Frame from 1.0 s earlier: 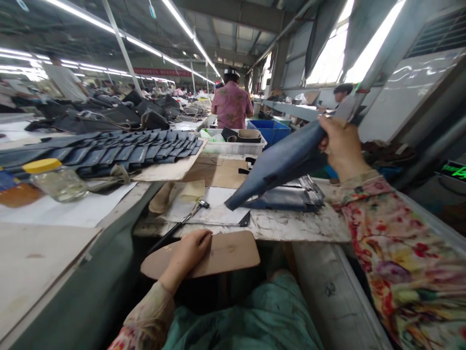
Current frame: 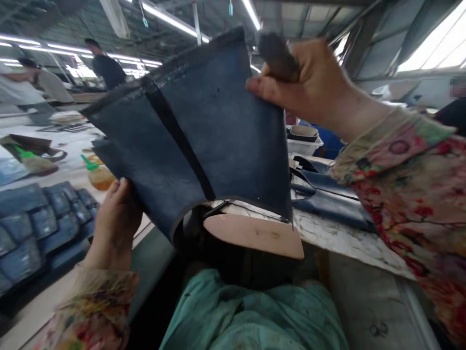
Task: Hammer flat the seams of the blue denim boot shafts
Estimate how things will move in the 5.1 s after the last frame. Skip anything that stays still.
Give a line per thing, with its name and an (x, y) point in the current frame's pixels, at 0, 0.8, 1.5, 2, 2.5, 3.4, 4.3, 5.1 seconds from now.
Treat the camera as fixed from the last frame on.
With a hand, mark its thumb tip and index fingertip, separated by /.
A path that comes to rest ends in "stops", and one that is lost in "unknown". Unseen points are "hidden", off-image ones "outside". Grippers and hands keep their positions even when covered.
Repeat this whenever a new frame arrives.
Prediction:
blue denim boot shaft: (200, 136) (257, 246) (266, 247) (265, 243) (267, 253) (271, 250) (257, 239) (258, 241)
small flat scraper tool: (278, 56) (302, 220) (299, 214) (327, 225) (323, 236) (315, 258) (320, 256) (286, 233)
left hand: (130, 175)/(133, 167) (202, 222)/(212, 223) (275, 215)/(270, 217) (275, 213)/(269, 217) (283, 220)/(281, 217) (281, 242)/(289, 234) (303, 248)/(304, 239) (277, 240)/(280, 232)
right hand: (250, 81)/(273, 99) (297, 226)/(309, 232) (289, 215)/(286, 219) (313, 226)/(306, 228) (295, 238)/(291, 237) (311, 258)/(304, 248) (318, 260)/(314, 241) (291, 243)/(283, 233)

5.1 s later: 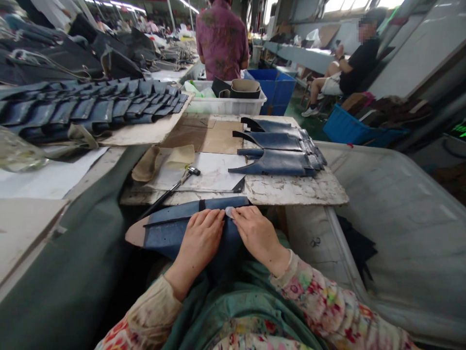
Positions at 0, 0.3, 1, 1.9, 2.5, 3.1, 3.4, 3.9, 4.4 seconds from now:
blue denim boot shaft: (200, 233) (202, 235) (200, 242) (201, 239) (199, 242) (196, 246) (198, 242) (199, 240) (198, 238)
small flat scraper tool: (231, 213) (215, 218) (210, 221) (206, 217) (214, 217) (174, 224) (150, 228) (201, 218) (225, 223)
left hand: (222, 224)/(226, 213) (206, 227)/(209, 216) (194, 237)/(195, 222) (198, 232)/(203, 223) (189, 234)/(195, 223) (163, 241)/(169, 227) (145, 245)/(147, 231) (137, 234)/(144, 225) (160, 207)/(156, 207)
right hand: (237, 221)/(229, 213) (220, 227)/(213, 217) (215, 228)/(210, 220) (211, 224)/(206, 218) (222, 222)/(213, 216) (178, 229)/(172, 227) (156, 233)/(151, 232) (209, 224)/(199, 220) (233, 230)/(223, 221)

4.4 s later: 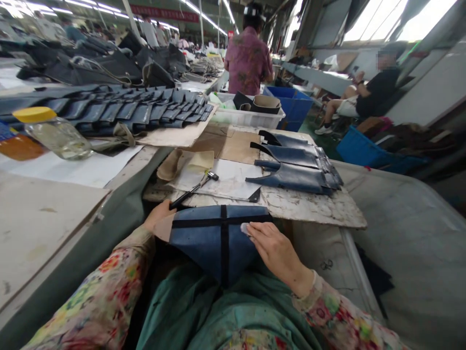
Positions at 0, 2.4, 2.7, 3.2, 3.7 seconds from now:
blue denim boot shaft: (221, 241) (223, 242) (226, 241) (232, 243) (229, 239)
small hammer with black grip: (194, 190) (156, 255) (220, 244) (252, 222) (226, 177)
small flat scraper tool: (247, 229) (251, 233) (255, 236) stops
left hand: (180, 206)/(176, 205) (137, 292)/(135, 294) (201, 270)/(198, 279) (230, 236)/(220, 243) (214, 183)/(211, 185)
right hand: (255, 238)/(245, 228) (262, 243)/(251, 231) (265, 246)/(254, 234) (267, 248)/(258, 235) (269, 251)/(256, 231)

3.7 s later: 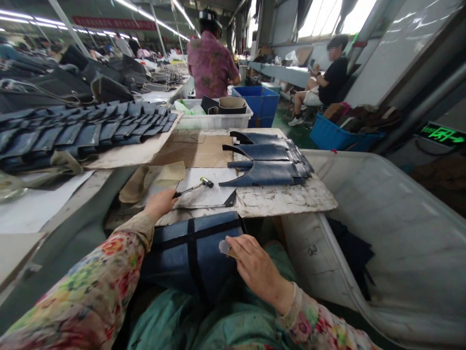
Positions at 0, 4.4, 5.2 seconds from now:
blue denim boot shaft: (264, 174) (73, 214) (201, 252)
small hammer with black grip: (191, 189) hidden (180, 199)
small flat scraper tool: (226, 248) (56, 86) (238, 210)
left hand: (180, 197)/(177, 200) outside unknown
right hand: (240, 259)/(224, 241) (54, 124)/(90, 133) (235, 216)/(240, 220)

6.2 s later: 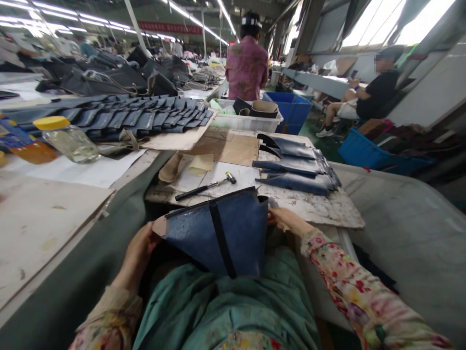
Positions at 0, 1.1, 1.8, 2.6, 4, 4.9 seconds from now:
small flat scraper tool: (273, 204) (273, 238) (277, 233) (248, 215) (224, 221) (223, 220)
right hand: (266, 207)/(264, 216) (270, 238)/(264, 230) (276, 238)/(270, 222) (253, 224)/(247, 217) (231, 226)/(224, 221) (229, 226)/(222, 220)

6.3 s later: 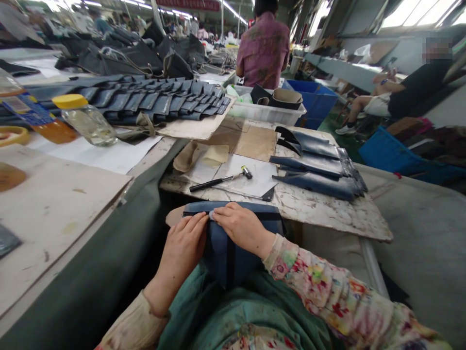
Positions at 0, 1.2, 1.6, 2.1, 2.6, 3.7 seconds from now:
small hammer with black grip: (223, 180) (227, 178) (231, 179) (215, 191) (207, 228) (202, 235)
small flat scraper tool: (213, 215) (256, 227) (259, 227) (260, 228) (261, 230) (263, 232)
left hand: (204, 229)/(208, 217) (206, 186)/(205, 180) (220, 185)/(217, 181) (198, 210)/(190, 220) (186, 260)/(183, 261) (178, 264)/(179, 263)
right hand: (219, 222)/(211, 218) (264, 238)/(253, 227) (268, 238)/(257, 227) (268, 240)/(257, 229) (269, 242)/(259, 229) (271, 242)/(261, 231)

